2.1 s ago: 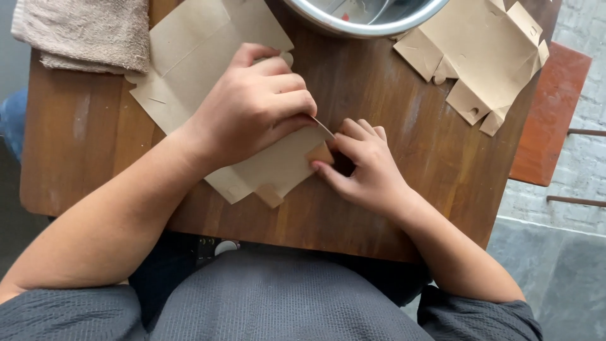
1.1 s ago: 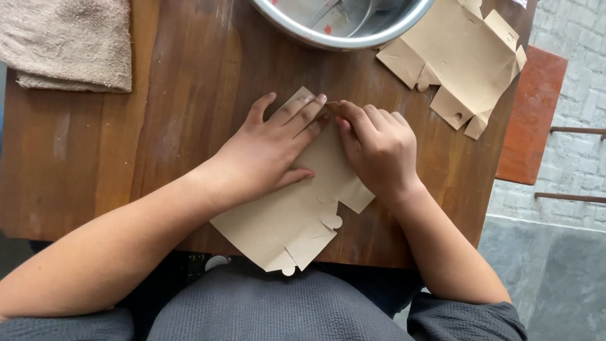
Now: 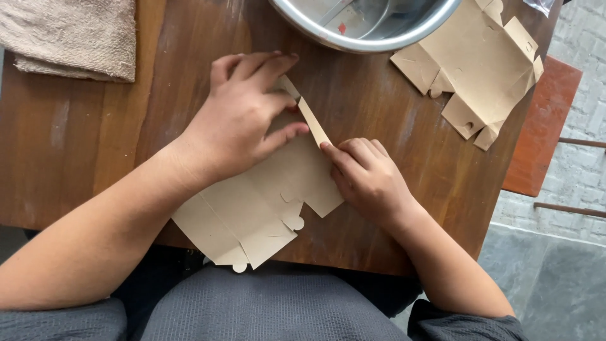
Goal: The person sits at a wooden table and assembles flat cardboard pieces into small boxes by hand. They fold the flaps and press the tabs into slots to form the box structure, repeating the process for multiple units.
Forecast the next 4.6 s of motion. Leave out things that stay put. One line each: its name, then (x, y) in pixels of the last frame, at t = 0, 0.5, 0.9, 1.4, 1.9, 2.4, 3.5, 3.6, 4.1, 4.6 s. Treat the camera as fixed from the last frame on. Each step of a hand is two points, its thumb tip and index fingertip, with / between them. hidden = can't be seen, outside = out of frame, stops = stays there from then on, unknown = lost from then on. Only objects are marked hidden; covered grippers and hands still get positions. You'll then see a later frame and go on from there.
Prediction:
flat die-cut cardboard box blank: (251, 170) (247, 172) (242, 178) (210, 132) (207, 126) (212, 119) stops
left hand: (308, 132)/(288, 112) (286, 125)/(293, 113) (271, 142)/(302, 100) (279, 185)/(311, 113) (286, 193)/(312, 117) (279, 201)/(312, 109) (280, 183)/(320, 104) stops
right hand: (339, 155)/(326, 146) (313, 179)/(316, 149) (328, 169)/(335, 175) (284, 214)/(277, 194) (291, 204)/(291, 195) (305, 170)/(303, 162) (292, 204)/(292, 195) (294, 195)/(296, 187) (291, 202)/(295, 195) (309, 145)/(310, 138)

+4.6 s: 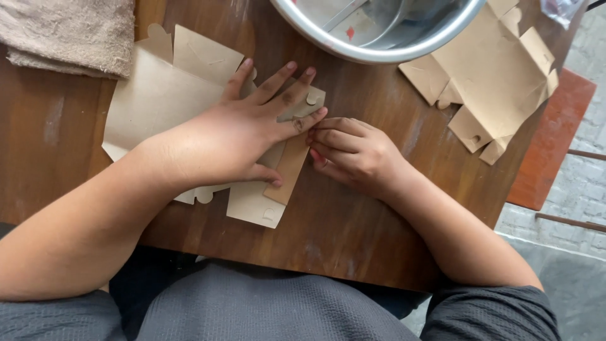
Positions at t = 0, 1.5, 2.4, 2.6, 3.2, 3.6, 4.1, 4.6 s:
left hand: (276, 183)/(324, 111) (278, 186)/(322, 107) (278, 185)/(322, 105) (277, 187)/(321, 103) (276, 196)/(320, 105) stops
right hand: (310, 152)/(312, 145) (302, 198)/(310, 195) (314, 145)/(313, 140) (311, 160)/(312, 155) (300, 191)/(304, 186) (309, 160)/(312, 153) (293, 209)/(295, 203) (299, 198)/(308, 191)

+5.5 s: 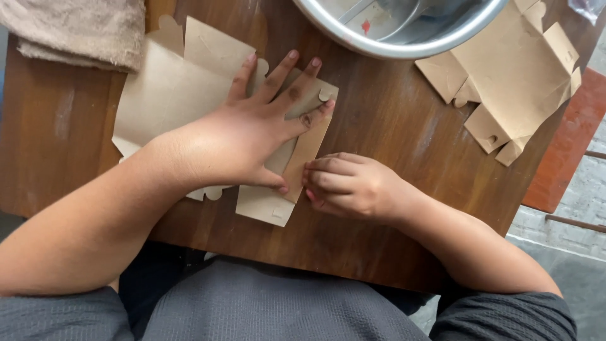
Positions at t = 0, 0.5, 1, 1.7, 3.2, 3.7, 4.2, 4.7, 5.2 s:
right hand: (305, 192)/(310, 186) (296, 215)/(307, 210) (318, 153)/(334, 154) (315, 135)/(354, 152) (295, 208)/(316, 208) (306, 196)/(332, 197) (312, 159)/(337, 161) (291, 185)/(308, 182) (285, 206)/(299, 199)

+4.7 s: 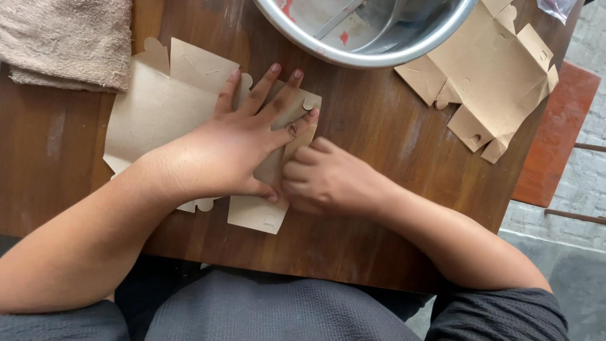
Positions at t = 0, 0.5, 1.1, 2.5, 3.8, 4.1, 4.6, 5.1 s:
right hand: (280, 192)/(297, 189) (276, 214)/(290, 206) (289, 181)/(314, 180) (299, 180)/(310, 175) (310, 147)/(317, 145) (284, 225)/(296, 224) (307, 154)/(321, 154) (304, 159)/(314, 155)

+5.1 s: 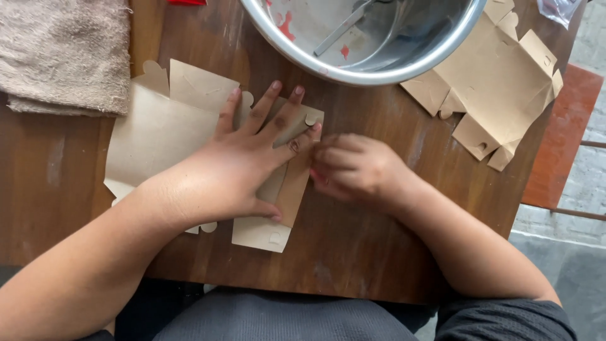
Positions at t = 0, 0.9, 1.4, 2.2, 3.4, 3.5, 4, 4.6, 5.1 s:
right hand: (309, 176)/(319, 171) (306, 192)/(321, 191) (292, 235)/(309, 232) (292, 238)/(306, 236) (314, 169)/(322, 169) (311, 183)/(325, 185) (306, 192)/(322, 193) (290, 244)/(303, 238) (310, 163)/(316, 160)

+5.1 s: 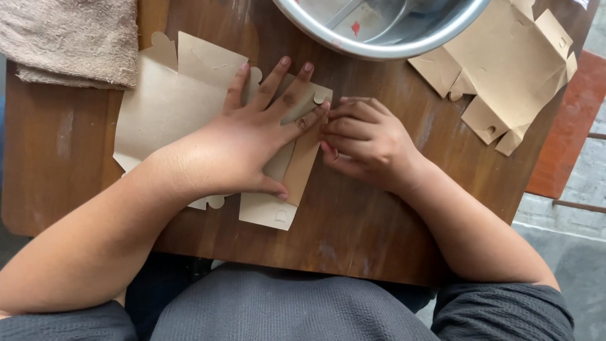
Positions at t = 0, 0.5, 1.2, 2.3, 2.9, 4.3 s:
right hand: (319, 140)/(325, 137) (302, 203)/(314, 193) (303, 202)/(317, 195) (316, 148)/(322, 146) (307, 191)/(323, 187) (301, 204)/(316, 202)

